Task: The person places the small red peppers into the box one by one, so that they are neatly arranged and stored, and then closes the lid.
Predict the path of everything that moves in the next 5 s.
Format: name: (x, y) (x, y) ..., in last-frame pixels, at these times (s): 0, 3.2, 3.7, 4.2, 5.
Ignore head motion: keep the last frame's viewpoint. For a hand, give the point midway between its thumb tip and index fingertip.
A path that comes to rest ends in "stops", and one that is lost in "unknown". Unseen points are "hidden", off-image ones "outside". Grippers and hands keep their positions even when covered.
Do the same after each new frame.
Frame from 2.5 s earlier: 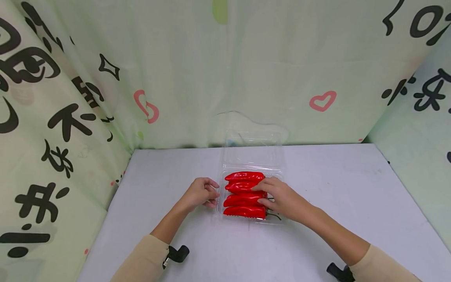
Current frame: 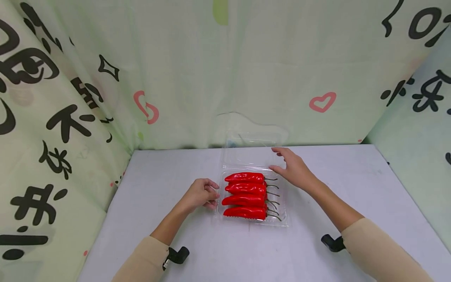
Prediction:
clear plastic clamshell box: (252, 193) (253, 186) (253, 182) (254, 177) (254, 172)
left hand: (228, 191) (231, 186) (232, 182) (233, 177) (233, 174)

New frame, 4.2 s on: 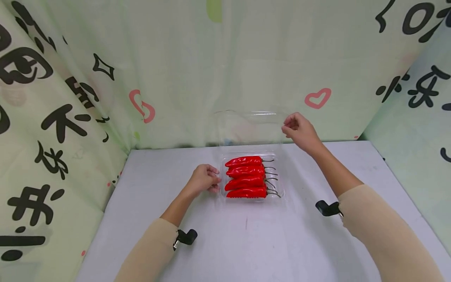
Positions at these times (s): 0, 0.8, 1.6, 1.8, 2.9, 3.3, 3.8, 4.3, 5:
right hand: (291, 127) (295, 143) (296, 164) (296, 167) (296, 175) (295, 177) (294, 178) (293, 186) (293, 189)

